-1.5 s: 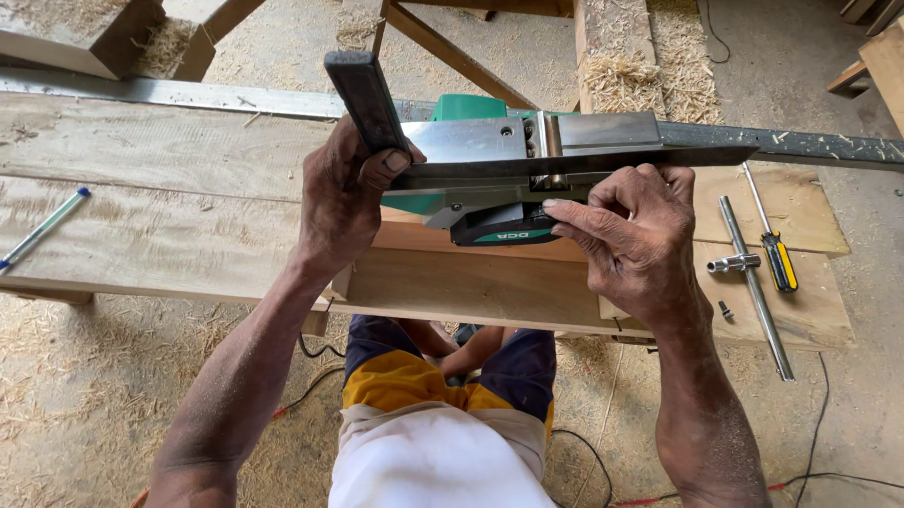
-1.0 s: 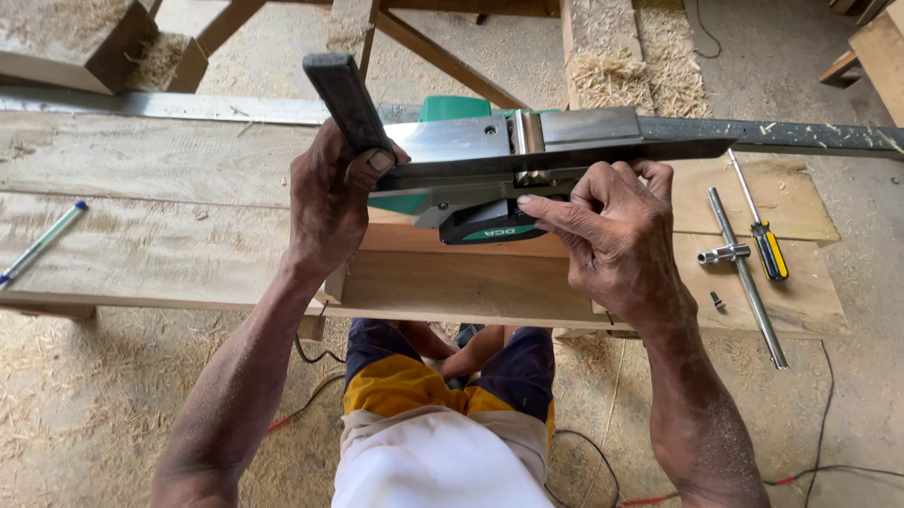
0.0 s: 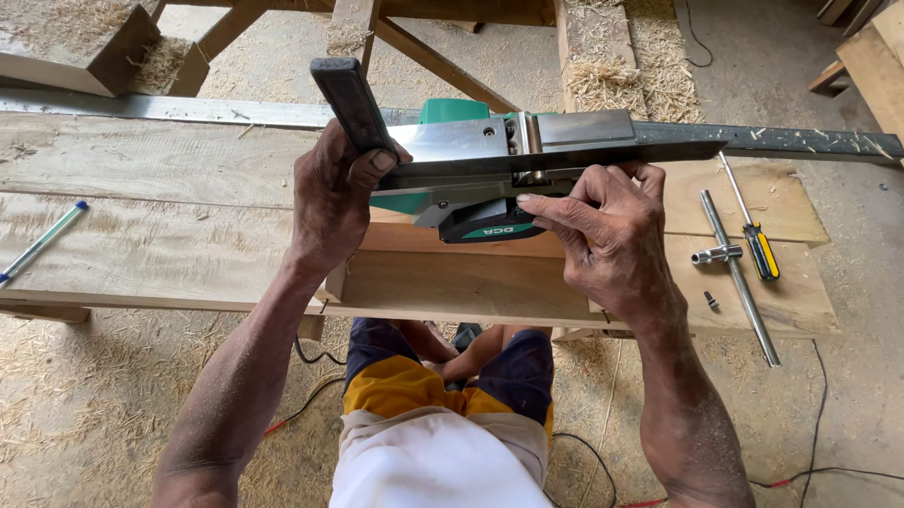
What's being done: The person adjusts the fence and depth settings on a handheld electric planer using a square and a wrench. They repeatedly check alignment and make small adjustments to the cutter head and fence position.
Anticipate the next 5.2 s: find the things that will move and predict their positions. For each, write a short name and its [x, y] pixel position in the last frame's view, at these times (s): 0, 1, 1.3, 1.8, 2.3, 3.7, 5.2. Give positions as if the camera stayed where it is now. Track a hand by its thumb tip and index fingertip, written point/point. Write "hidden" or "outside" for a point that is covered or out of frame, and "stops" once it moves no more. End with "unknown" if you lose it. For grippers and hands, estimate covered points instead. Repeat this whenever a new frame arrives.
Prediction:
steel try square with black handle: [452, 168] [432, 111] [422, 97] [439, 111] stops
left hand: [389, 154]/[389, 149] [369, 94]/[371, 92] [350, 91]/[353, 88] [382, 97]/[384, 85] [381, 98]/[383, 89] [373, 99]/[374, 90] [365, 102]/[365, 93]
right hand: [538, 222]/[521, 201] [570, 176]/[576, 163] [542, 200]/[543, 181] [617, 111]/[634, 93] [633, 112]/[644, 106] [525, 226]/[531, 196] [526, 227]/[539, 201]

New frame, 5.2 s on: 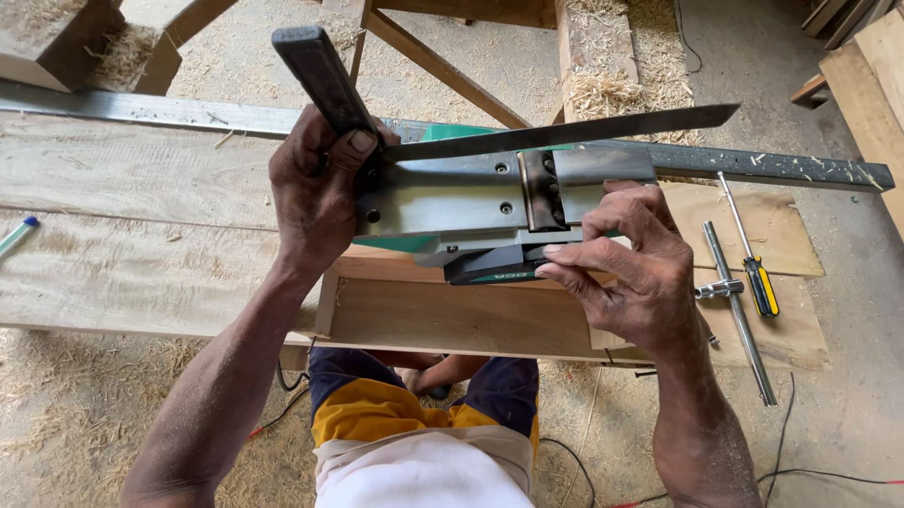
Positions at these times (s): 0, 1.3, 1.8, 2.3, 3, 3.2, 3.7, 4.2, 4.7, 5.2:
steel try square with black handle: [446, 148] [444, 146] [446, 146] [445, 146] [442, 144] [440, 143] [371, 145] [240, 191] [223, 251] [256, 245]
metal cutter drum of the green electric planer: [541, 189] [540, 188] [539, 188] [539, 189] [539, 182] [538, 184] [542, 183] [561, 181] [552, 188] [552, 190]
left hand: [367, 142]/[367, 130] [370, 136]/[368, 127] [370, 136]/[370, 126] [372, 135]/[370, 128] [369, 135]/[370, 125] [369, 133]/[371, 127] [276, 155]/[283, 149] [177, 206]/[183, 209] [184, 271]/[170, 287] [498, 311]/[539, 267]
right hand: [538, 280]/[554, 256] [531, 278]/[544, 257] [534, 277]/[561, 251] [535, 274]/[551, 252] [549, 218]/[548, 213] [547, 221]/[539, 208] [548, 206]/[558, 200] [564, 145]/[561, 145] [548, 160]/[550, 153] [555, 162]/[550, 155]

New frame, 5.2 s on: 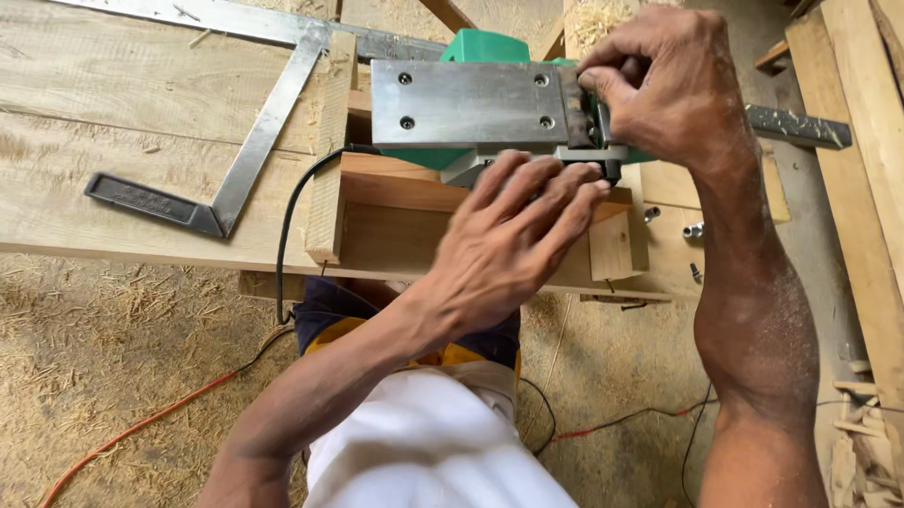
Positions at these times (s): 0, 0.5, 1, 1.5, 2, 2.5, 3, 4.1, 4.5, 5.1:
metal cutter drum of the green electric planer: [582, 109] [581, 113] [578, 111] [577, 109] [576, 110] hidden hidden [591, 93] [591, 94] [573, 101]
left hand: [531, 228]/[587, 178] [546, 208]/[589, 174] [542, 208]/[586, 172] [540, 214]/[584, 178] [530, 214]/[570, 186] [530, 191]/[586, 154] [500, 208]/[539, 171] [554, 190]/[568, 155] [555, 183]/[566, 150] [565, 54]/[572, 46]
right hand: [593, 76]/[588, 68] [586, 78]/[586, 67] [579, 71]/[587, 62] [585, 76]/[585, 70] [579, 71]/[586, 67] [549, 143]/[571, 139] [566, 206]/[592, 190] [590, 177]/[600, 154] [585, 176]/[600, 152] [585, 183]/[584, 156]

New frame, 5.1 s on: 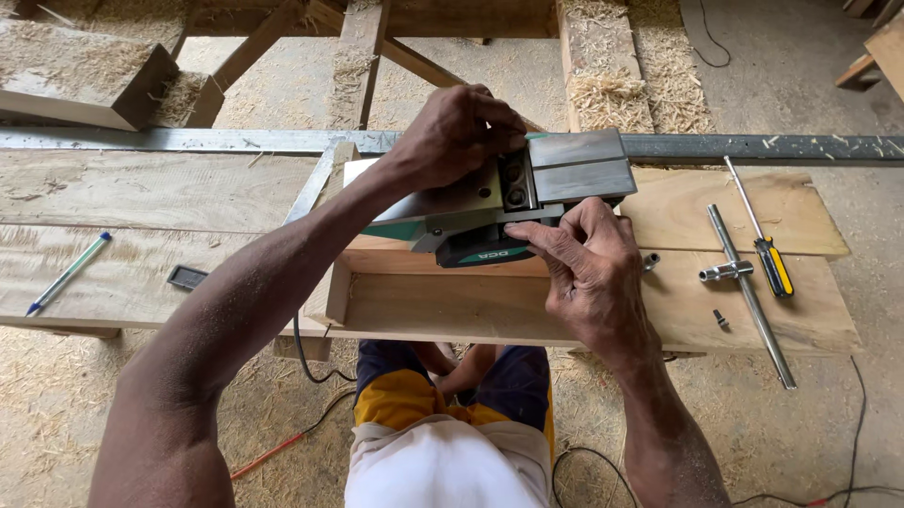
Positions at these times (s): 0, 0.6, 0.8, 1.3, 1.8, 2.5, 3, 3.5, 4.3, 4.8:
left hand: [511, 139]/[518, 131] [516, 149]/[517, 146] [516, 147]/[506, 147] [511, 136]/[517, 132] [530, 136]/[523, 136] [521, 134]/[524, 134] [521, 134]/[527, 133] [531, 131]/[533, 127] [526, 133]/[525, 133] [507, 144]/[505, 148]
right hand: [532, 249]/[517, 227] [563, 210]/[555, 198] [554, 189]/[546, 179] [525, 177]/[518, 166] [524, 191]/[517, 175] [533, 201]/[515, 186] [544, 205]/[516, 187] [543, 201]/[515, 188] [546, 202]/[520, 189] [515, 174]/[511, 161]

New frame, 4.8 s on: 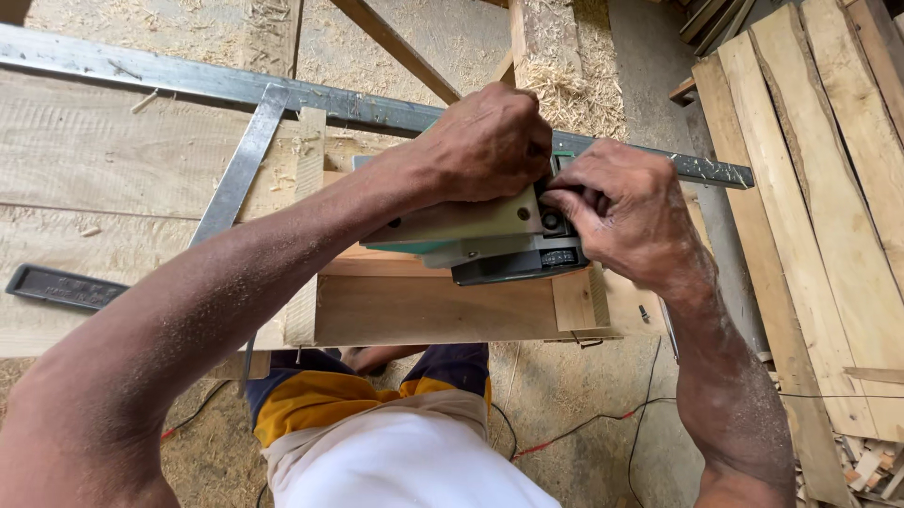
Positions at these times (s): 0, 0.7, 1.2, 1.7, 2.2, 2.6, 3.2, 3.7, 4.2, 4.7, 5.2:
metal cutter drum of the green electric planer: [547, 195] [546, 209] [545, 218] [552, 204] stops
left hand: [538, 159]/[533, 162] [549, 168]/[535, 166] [541, 167]/[533, 174] [553, 165]/[528, 165] [551, 166]/[535, 160] [552, 162]/[532, 160] [551, 157]/[549, 151] [553, 151]/[546, 159] [561, 152]/[546, 153] stops
right hand: [554, 198]/[553, 184] [555, 198]/[559, 185] [553, 213]/[563, 202] [574, 230]/[577, 218] [561, 236]/[567, 220] [569, 227]/[572, 213] [583, 236]/[585, 220] [585, 243]/[581, 227] [587, 243]/[580, 228] [594, 247]/[578, 228] [599, 248]/[577, 228]

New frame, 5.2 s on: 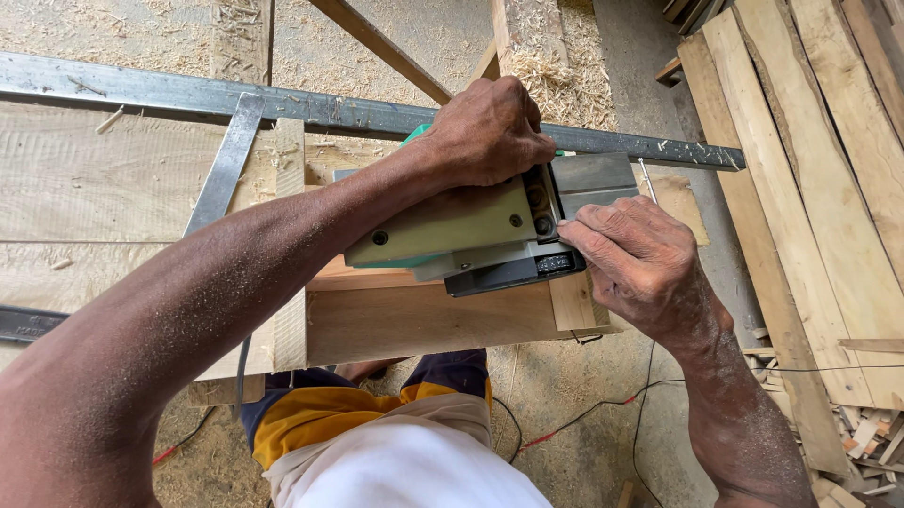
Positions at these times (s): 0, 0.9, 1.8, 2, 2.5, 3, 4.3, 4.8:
left hand: [544, 149]/[529, 150] [538, 144]/[531, 148] [531, 168]/[531, 155] [528, 175]/[528, 157] [529, 175]/[527, 156] [530, 161]/[508, 164] [523, 153]/[511, 158] [540, 158]/[537, 154]
right hand: [591, 245]/[567, 226] [590, 239]/[565, 224] [592, 241]/[568, 225] [587, 239]/[571, 225] [564, 230]/[558, 216] [541, 228]/[552, 222] [538, 188]/[542, 178] [545, 186]/[547, 178]

